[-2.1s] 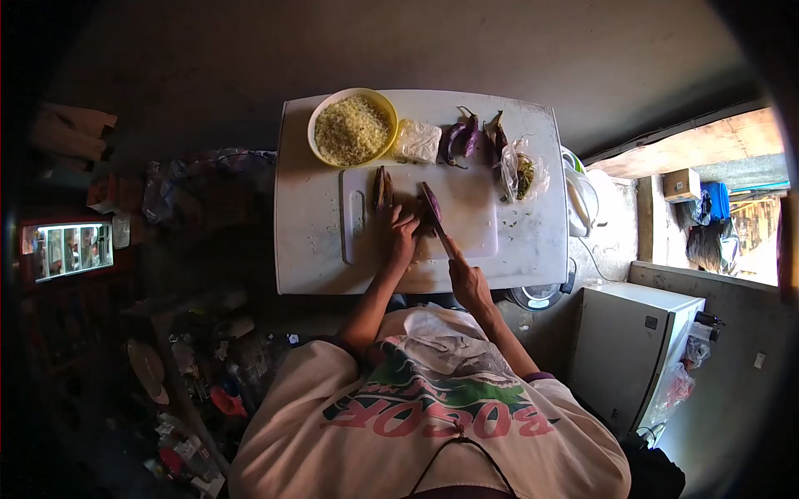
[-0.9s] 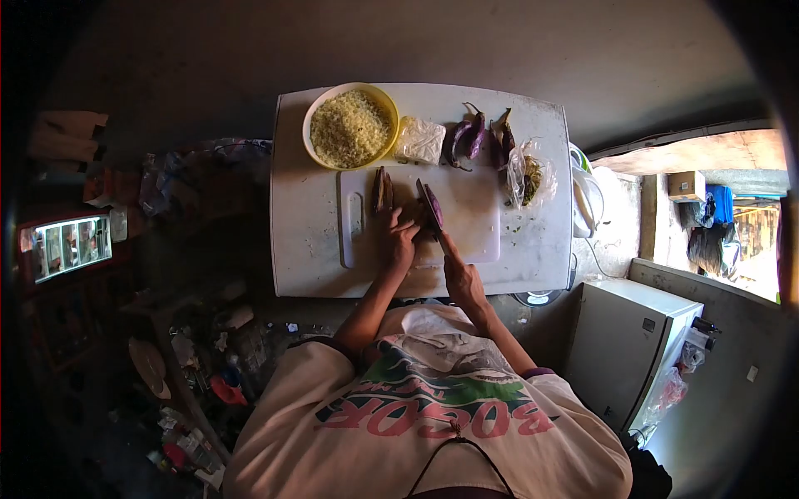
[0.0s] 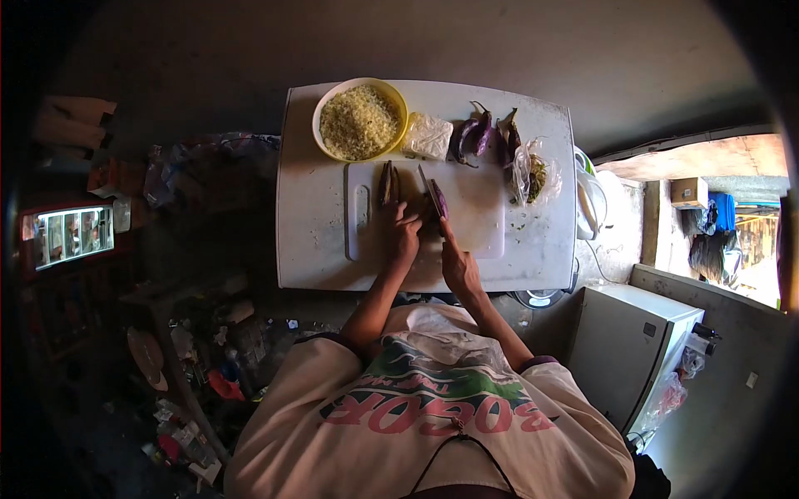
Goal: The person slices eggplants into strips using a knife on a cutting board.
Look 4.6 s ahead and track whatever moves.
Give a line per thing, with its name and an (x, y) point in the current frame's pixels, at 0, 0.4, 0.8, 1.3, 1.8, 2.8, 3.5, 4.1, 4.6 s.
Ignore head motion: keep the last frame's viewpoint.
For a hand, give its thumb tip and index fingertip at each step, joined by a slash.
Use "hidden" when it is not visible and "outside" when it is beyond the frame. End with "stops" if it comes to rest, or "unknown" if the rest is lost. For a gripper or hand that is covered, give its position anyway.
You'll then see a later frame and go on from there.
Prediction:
kitchen knife: (437, 208) (443, 226) (433, 208) (454, 228) (474, 275) (429, 234) (423, 241) (476, 239) (470, 234)
long eggplant slice: hidden hidden hidden (433, 214) (433, 218) (409, 213) (405, 204) stops
left hand: (414, 227)/(423, 218) (419, 231)/(425, 220) (413, 229)/(422, 219) (431, 228)/(427, 209) (449, 263)/(428, 219) (409, 243)/(400, 220) (392, 222)/(383, 212) (457, 229)/(452, 209) (444, 222)/(439, 202)
right hand: (449, 246)/(448, 220) (453, 262)/(454, 234) (448, 242)/(445, 215) (463, 269)/(469, 241) (477, 312)/(483, 288) (432, 274)/(437, 245) (433, 276)/(435, 248) (476, 268)/(485, 243) (479, 270)/(483, 243)

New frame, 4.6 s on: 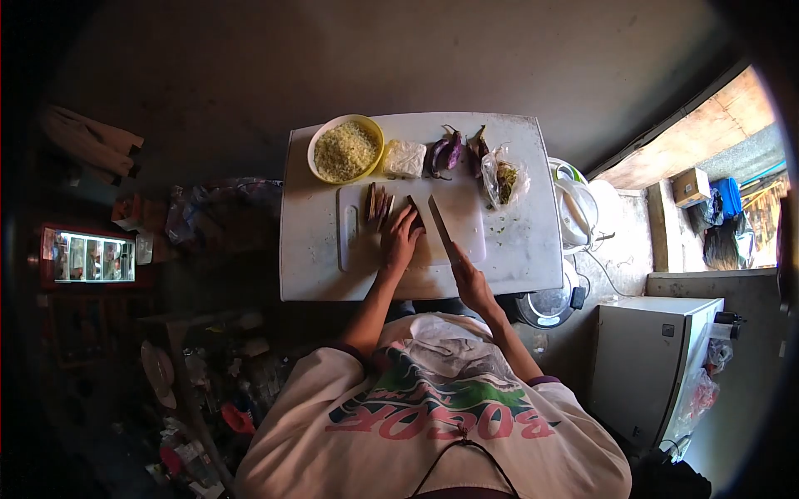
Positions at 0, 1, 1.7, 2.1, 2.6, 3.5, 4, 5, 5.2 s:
kitchen knife: (444, 235) (432, 229) (428, 216) (432, 228) stops
left hand: (422, 229)/(415, 210) (419, 224)/(411, 204) (432, 222)/(431, 225) (382, 402)/(379, 388) (428, 221)/(422, 230) (411, 229)/(412, 209) stops
right hand: (457, 268)/(457, 242) (447, 262)/(444, 238) (447, 258)/(445, 233) (445, 255)/(444, 231) (439, 257)/(436, 232) (447, 260)/(445, 236) stops

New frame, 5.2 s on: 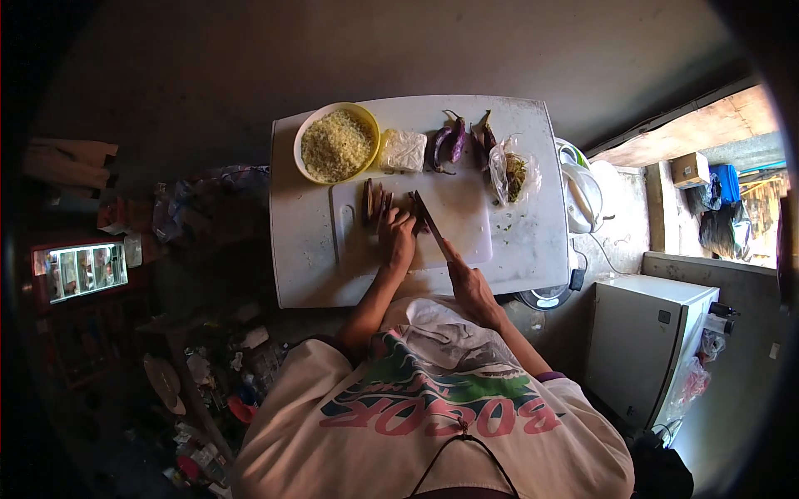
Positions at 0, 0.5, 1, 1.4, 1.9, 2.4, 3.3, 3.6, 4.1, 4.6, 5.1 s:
kitchen knife: (436, 232) (432, 234) (437, 233) (435, 232) (435, 233) (435, 233) (431, 227) (428, 224) (424, 213) (427, 219) (427, 223)
right hand: (454, 269)/(450, 240) (452, 274)/(448, 243) (454, 271)/(451, 241) (452, 272)/(450, 242) (452, 272)/(450, 241) (451, 270)/(449, 240) (448, 262)/(443, 235) (446, 261)/(442, 233) (440, 247)/(435, 221) (442, 252)/(437, 225) (443, 258)/(439, 231)

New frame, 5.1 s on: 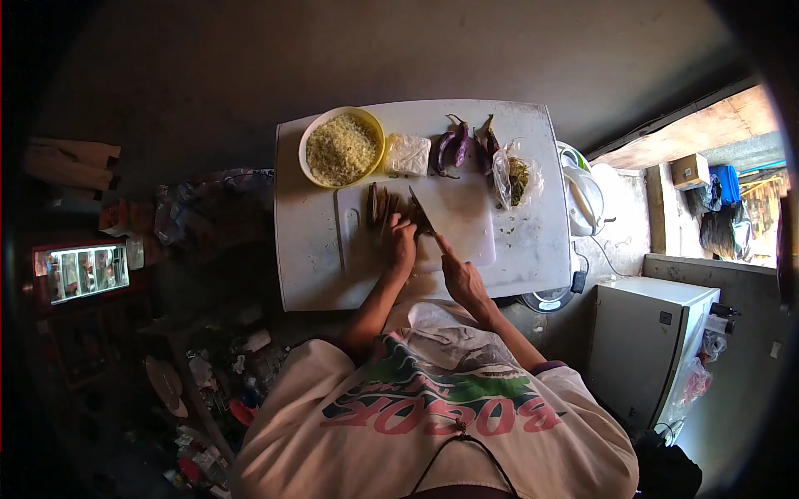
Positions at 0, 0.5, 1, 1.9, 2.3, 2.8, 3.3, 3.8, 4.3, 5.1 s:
kitchen knife: (432, 227) (430, 217) (432, 223) (426, 214) (427, 216) (432, 222) (429, 215) (426, 213) stops
right hand: (447, 261)/(444, 235) (444, 252)/(441, 226) (448, 257)/(445, 230) (441, 246)/(437, 219) (444, 250)/(439, 223) (448, 255)/(444, 227) (447, 248)/(441, 223) (440, 246)/(437, 219) (440, 244)/(435, 218) (445, 240)/(439, 217)

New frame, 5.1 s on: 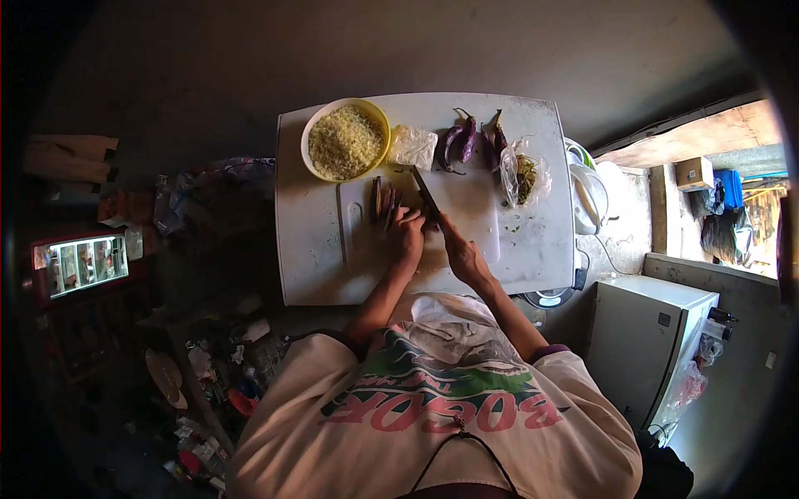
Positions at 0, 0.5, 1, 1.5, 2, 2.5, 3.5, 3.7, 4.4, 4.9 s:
kitchen knife: (432, 206) (436, 218) (431, 213) (425, 203) (445, 236) (466, 237) (432, 245) (422, 247) (422, 242) (462, 229)
purple eggplant piece: (427, 211) (427, 212) (426, 211) (424, 211) (429, 212) (429, 216) (413, 218) (404, 218) (393, 219) hidden
left hand: (419, 225)/(425, 217) (416, 225)/(421, 219) (415, 225)/(419, 223) (415, 228)/(418, 224) (424, 227)/(422, 213) (387, 237)/(367, 219) (377, 223)/(372, 214) (378, 222)/(371, 213) (375, 224)/(370, 225) (394, 209)/(387, 209)
right hand: (450, 238)/(444, 214) (451, 253)/(447, 227) (447, 247)/(443, 220) (440, 236)/(435, 208) (463, 266)/(460, 241) (475, 271)/(479, 246) (444, 281)/(445, 252) (435, 280)/(436, 252) (434, 277)/(435, 250) (465, 264)/(472, 237)

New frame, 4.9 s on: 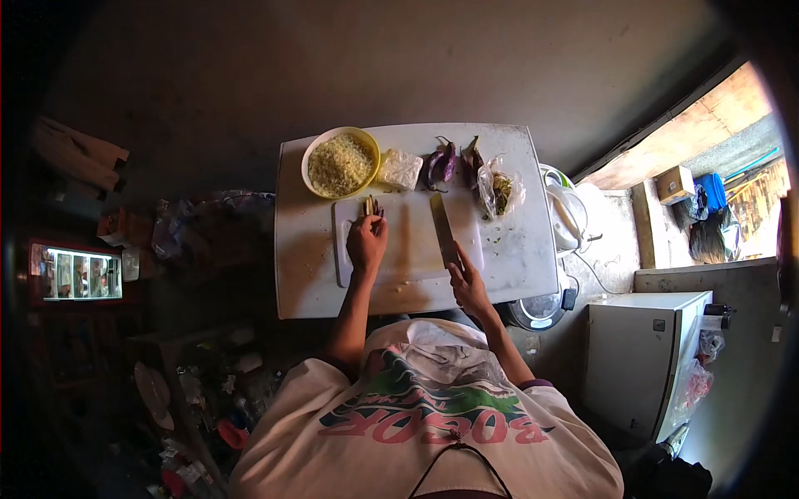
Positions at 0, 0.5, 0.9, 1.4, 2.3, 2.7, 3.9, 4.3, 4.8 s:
kitchen knife: (446, 236) (467, 212) (467, 194) (474, 195) (473, 243) (470, 250) (450, 232) (460, 247) (465, 242)
curved dark purple eggplant: (432, 167) (432, 167) (436, 163) (427, 163) (420, 238) (436, 239) (434, 243) (427, 247) (419, 247)
left hand: (383, 219)/(378, 220) (431, 184)/(424, 174) (438, 165)/(432, 151) (433, 164)/(423, 154) (431, 241)/(419, 228) (441, 245)/(435, 232) (443, 248)/(437, 237) (439, 252)/(431, 238) (429, 254)/(417, 243)
right hand: (450, 266)/(455, 244) (472, 243)/(478, 222) (473, 224)/(477, 202) (480, 230)/(486, 207) (488, 283)/(489, 252) (486, 289)/(483, 260) (464, 263)/(461, 238) (476, 281)/(474, 256) (470, 273)/(475, 246)

